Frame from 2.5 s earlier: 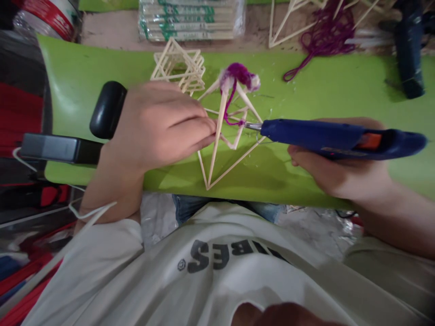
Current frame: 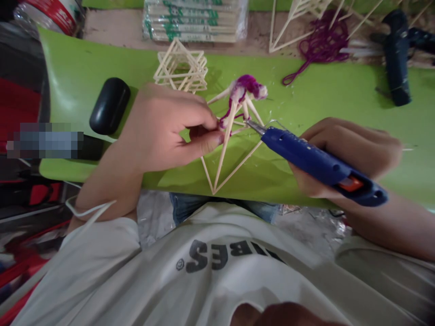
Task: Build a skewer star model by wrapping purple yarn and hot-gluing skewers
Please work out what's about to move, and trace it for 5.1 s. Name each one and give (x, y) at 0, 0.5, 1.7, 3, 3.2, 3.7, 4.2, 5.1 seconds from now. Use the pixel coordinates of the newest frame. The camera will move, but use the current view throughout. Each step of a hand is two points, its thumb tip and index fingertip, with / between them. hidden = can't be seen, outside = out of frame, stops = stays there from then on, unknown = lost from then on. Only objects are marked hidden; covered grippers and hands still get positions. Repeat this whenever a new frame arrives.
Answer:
blue hot glue gun: (321, 164) (323, 164) hidden (349, 135) (348, 135) (360, 122) (359, 123) (356, 123)
left hand: (225, 132)/(212, 141) (225, 132)/(211, 141) (226, 131)/(205, 141) (222, 131)/(207, 140) (225, 130)/(208, 139) (220, 133)/(209, 129) (218, 134)/(180, 136) (202, 127)/(195, 134)
right hand: (293, 179)/(311, 163) (302, 174)/(314, 161) unknown

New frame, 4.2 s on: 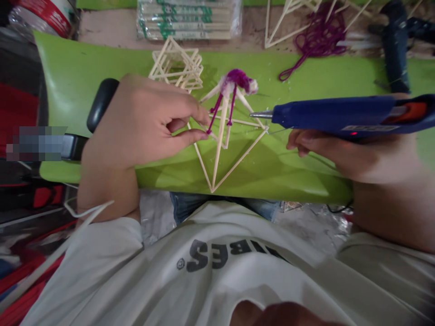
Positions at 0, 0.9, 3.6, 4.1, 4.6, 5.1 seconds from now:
blue hot glue gun: (355, 116) (352, 117) (381, 94) (384, 65) (373, 67) (369, 71)
skewer pyramid frame with purple yarn: (226, 126) (226, 126) hidden (223, 120) (222, 112) (232, 111)
left hand: (213, 132)/(175, 134) (197, 125)/(192, 132) unknown
right hand: (297, 143)/(300, 141) (295, 144)/(296, 139) (317, 118)/(312, 122) (324, 97)/(309, 93) (316, 95)/(308, 92) (315, 97)/(308, 99)

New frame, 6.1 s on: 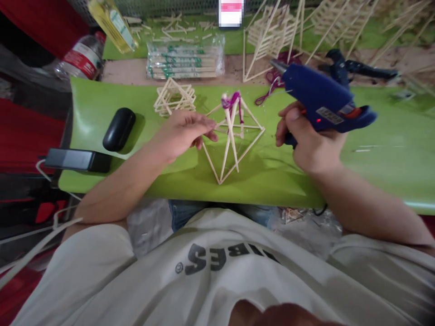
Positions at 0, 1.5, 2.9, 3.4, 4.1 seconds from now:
blue hot glue gun: (322, 98) (323, 125) (304, 124) (304, 123) (303, 127)
right hand: (285, 113)/(281, 120) (278, 145)/(292, 144) (273, 144)/(276, 139) (272, 141)/(277, 140) (272, 141)/(278, 143)

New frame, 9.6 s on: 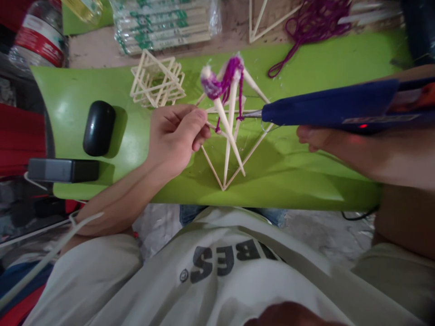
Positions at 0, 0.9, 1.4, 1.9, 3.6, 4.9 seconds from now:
blue hot glue gun: (362, 106) hidden hidden hidden (273, 204) (213, 185)
skewer pyramid frame with purple yarn: (229, 120) (230, 120) (230, 122) (232, 123) (220, 151) (220, 151)
left hand: (206, 108)/(209, 129) (205, 102)/(207, 130) (204, 102)/(208, 128) (209, 103)/(210, 131) (241, 235)/(250, 187) (232, 235)/(227, 230)

